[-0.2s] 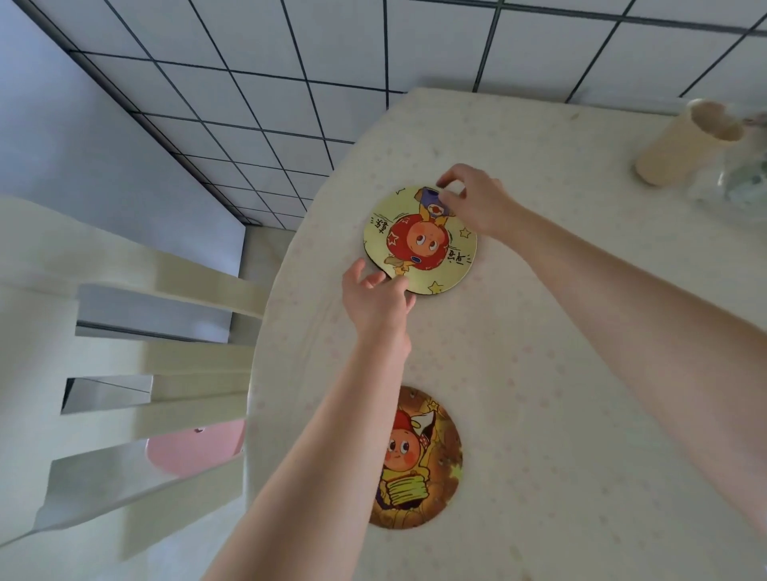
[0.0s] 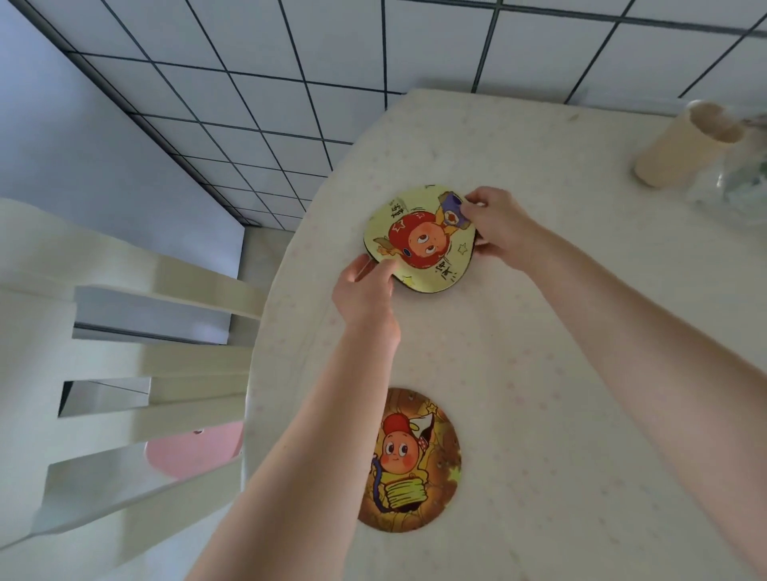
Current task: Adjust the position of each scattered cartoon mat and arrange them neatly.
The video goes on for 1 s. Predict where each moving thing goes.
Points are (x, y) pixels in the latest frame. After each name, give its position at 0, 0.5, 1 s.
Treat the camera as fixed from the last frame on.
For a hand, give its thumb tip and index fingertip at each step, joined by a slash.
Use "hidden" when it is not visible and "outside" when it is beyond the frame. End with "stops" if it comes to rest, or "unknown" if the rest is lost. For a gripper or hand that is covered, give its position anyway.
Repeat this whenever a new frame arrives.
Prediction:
left hand: (399, 264)/(374, 257) (394, 273)/(383, 233) (384, 248)/(392, 206)
right hand: (464, 205)/(456, 209) (450, 292)/(446, 279) (471, 272)/(470, 266)

